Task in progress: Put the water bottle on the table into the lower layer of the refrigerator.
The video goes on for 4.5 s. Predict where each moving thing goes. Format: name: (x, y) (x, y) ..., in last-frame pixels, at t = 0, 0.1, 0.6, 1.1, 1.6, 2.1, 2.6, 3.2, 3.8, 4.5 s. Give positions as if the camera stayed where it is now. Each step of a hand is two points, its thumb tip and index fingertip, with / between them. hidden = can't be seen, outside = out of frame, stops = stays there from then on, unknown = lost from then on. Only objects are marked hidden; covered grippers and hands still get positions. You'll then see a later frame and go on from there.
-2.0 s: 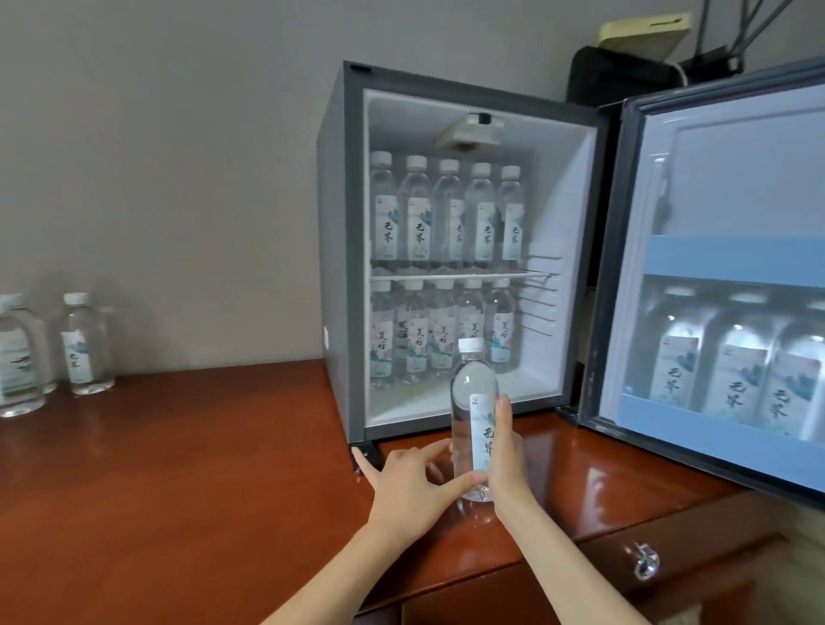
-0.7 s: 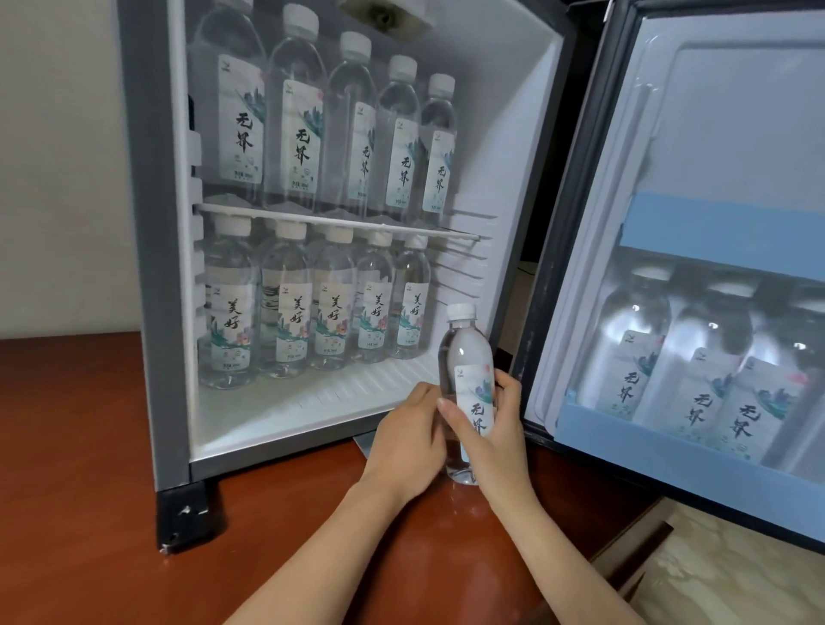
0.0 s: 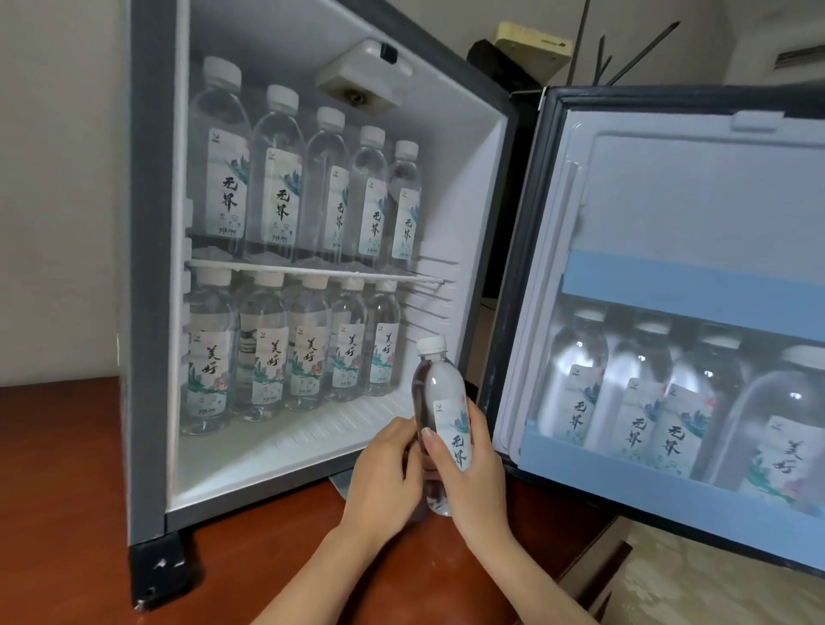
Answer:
clear water bottle with white cap: (442, 423) (446, 410) (590, 165) (696, 95) (643, 171) (647, 193) (649, 194) (648, 195) hidden hidden
left hand: (419, 440)/(442, 439) (422, 426)/(450, 421) (535, 235)/(551, 194) (637, 176)/(624, 107) (606, 236)/(586, 169) (606, 284)/(598, 216) (614, 298)/(609, 215) (459, 433)/(459, 349) outside outside
right hand: (424, 434)/(450, 392) (429, 421)/(454, 377) (553, 197)/(577, 160) (649, 134)/(680, 90) (608, 199)/(626, 182) (617, 203)/(643, 206) (615, 209)/(664, 188) (507, 350)/(523, 303) outside outside

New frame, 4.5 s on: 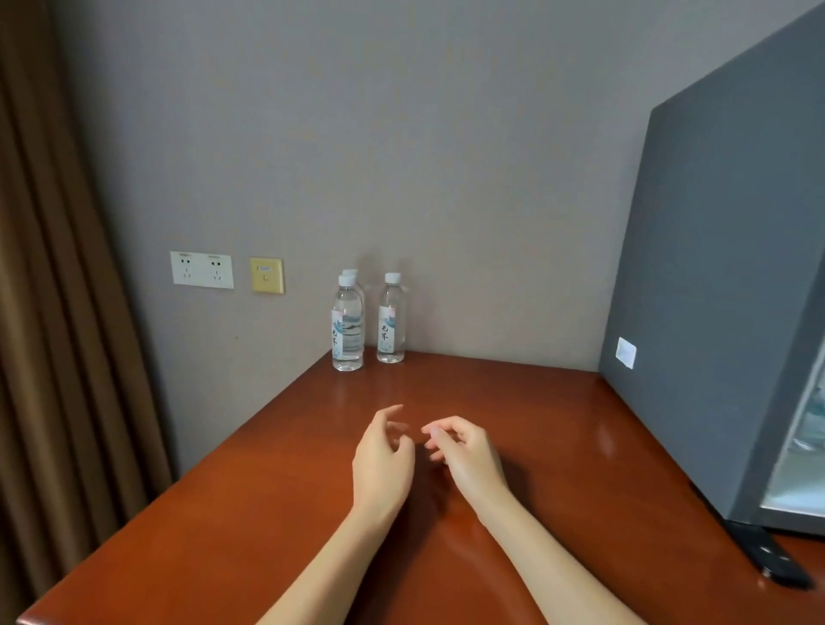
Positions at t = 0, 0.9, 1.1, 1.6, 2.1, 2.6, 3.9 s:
clear water bottle with white cap: (347, 325) (347, 325) (347, 325) (349, 323) (362, 331) (367, 346) (399, 426)
left hand: (399, 438)/(405, 404) (334, 362)/(320, 350) (331, 352)/(321, 340) (339, 328)/(338, 329) (347, 329)/(365, 339) (362, 349)/(369, 363) (411, 471)/(417, 467)
right hand: (434, 430)/(421, 436) (357, 365)/(362, 363) (354, 352)/(366, 344) (344, 351)/(373, 329) (362, 336)/(368, 341) (369, 341)/(360, 347) (434, 415)/(391, 434)

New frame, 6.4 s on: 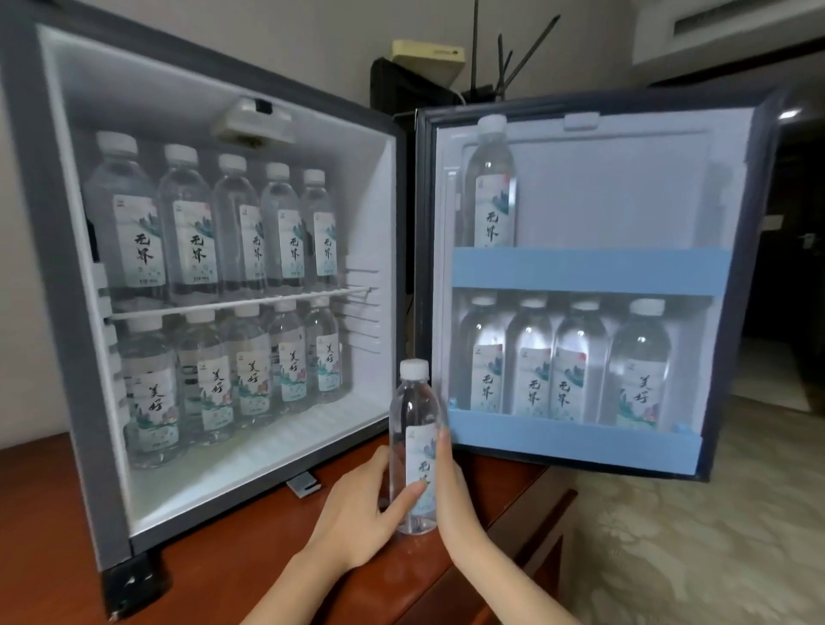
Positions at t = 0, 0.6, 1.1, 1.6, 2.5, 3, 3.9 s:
clear water bottle with white cap: (416, 447) (445, 318) (594, 138) (549, 193) stops
left hand: (426, 480)/(418, 461) (452, 367)/(445, 343) (530, 255)/(518, 213) (510, 301)/(521, 243) (504, 305)/(516, 242) (504, 314)/(511, 248) (257, 549)/(295, 475)
right hand: (424, 439)/(406, 441) (415, 340)/(430, 319) (555, 138)/(566, 147) (519, 198)/(561, 202) (520, 211)/(568, 190) (532, 261)/(573, 224) (298, 498)/(282, 506)

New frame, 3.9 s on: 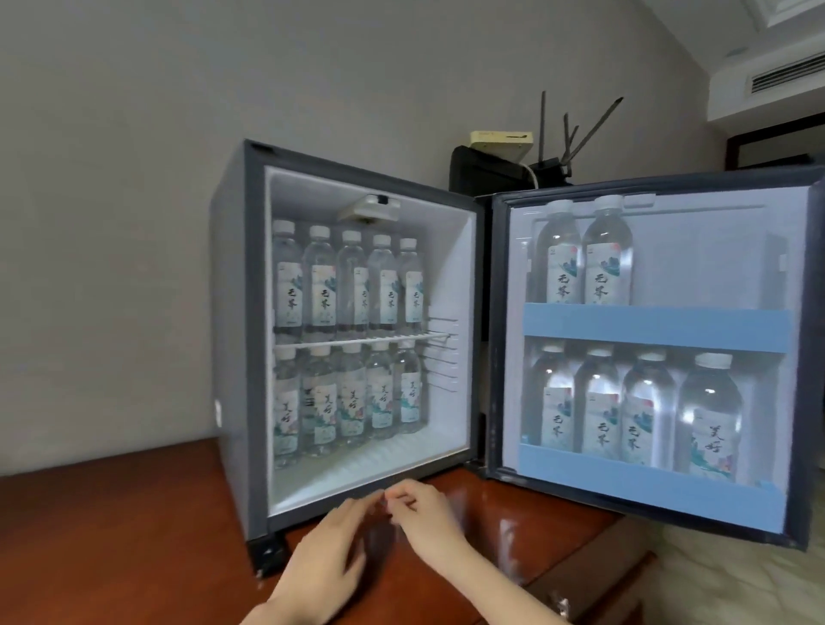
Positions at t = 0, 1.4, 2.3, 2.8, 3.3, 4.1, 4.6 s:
left hand: (356, 544)/(387, 485) outside outside outside outside outside outside
right hand: (387, 507)/(376, 511) outside outside outside outside outside outside

